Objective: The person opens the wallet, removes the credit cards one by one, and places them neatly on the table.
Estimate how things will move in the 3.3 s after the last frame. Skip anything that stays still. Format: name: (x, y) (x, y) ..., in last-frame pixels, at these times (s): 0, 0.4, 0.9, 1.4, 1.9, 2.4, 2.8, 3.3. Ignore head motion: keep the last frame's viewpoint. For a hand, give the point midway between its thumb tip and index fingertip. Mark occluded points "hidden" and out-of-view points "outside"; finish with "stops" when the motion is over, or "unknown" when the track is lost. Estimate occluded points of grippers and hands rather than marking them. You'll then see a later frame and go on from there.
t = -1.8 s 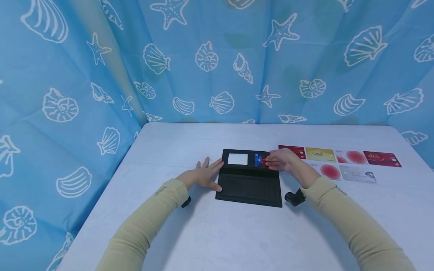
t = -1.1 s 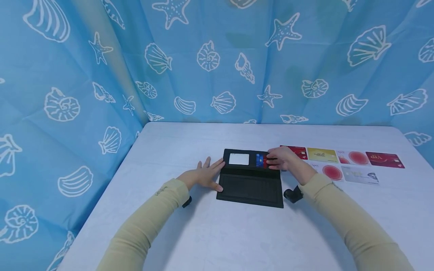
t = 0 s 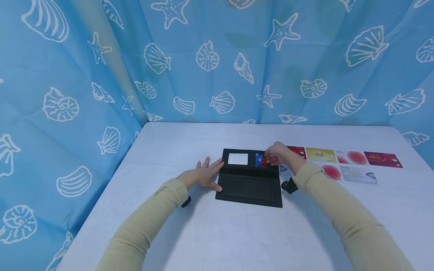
red VIP card: (264, 161) (265, 160) (265, 160) (266, 160) (268, 160) (271, 160) (273, 161) (276, 161)
right hand: (267, 153) (268, 156) (265, 158) (265, 158) (269, 158) (277, 158) (280, 158) (286, 158)

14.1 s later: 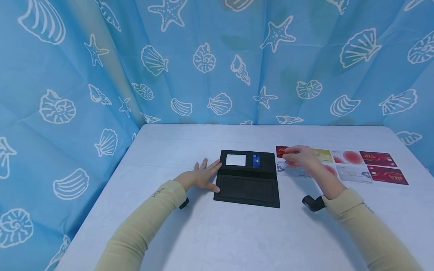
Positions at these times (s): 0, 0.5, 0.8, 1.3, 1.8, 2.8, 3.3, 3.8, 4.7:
right hand: (284, 152) (272, 154) (267, 155) (264, 156) (263, 155) (263, 155) (261, 155) (261, 158) (260, 160)

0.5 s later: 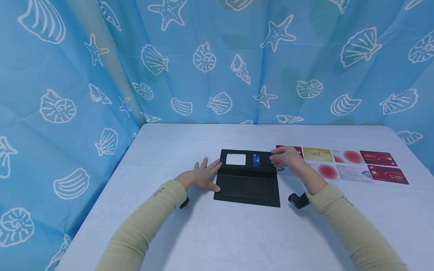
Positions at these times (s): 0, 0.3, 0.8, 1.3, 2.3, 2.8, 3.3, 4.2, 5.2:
right hand: (272, 153) (267, 155) (264, 156) (263, 154) (263, 154) (261, 155) (261, 157) (260, 160) (272, 160)

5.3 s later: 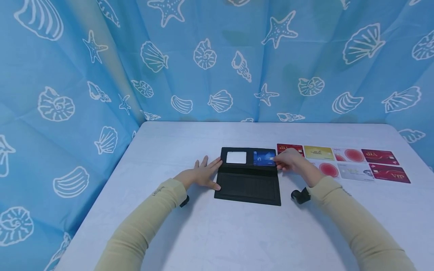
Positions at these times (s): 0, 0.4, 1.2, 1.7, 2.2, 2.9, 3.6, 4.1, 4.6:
blue VIP card: (267, 158) (269, 158) (278, 158) (286, 164) (294, 173) (298, 180) (297, 187) stops
right hand: (274, 159) (278, 156) (291, 154) (298, 160) (306, 169) (311, 176) (308, 183) (308, 185) (308, 187)

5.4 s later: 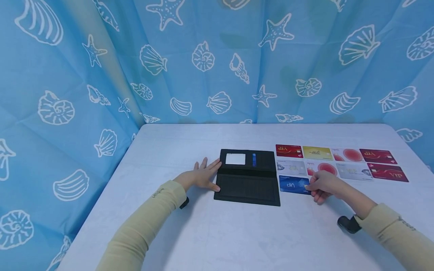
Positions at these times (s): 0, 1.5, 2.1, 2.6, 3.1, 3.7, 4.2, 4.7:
blue VIP card: (295, 185) (284, 183) (284, 183) (284, 183) (284, 183) (284, 183) (284, 183) hidden
right hand: (307, 186) (287, 162) (269, 156) (259, 153) (260, 153) (260, 153) (258, 155) (257, 156)

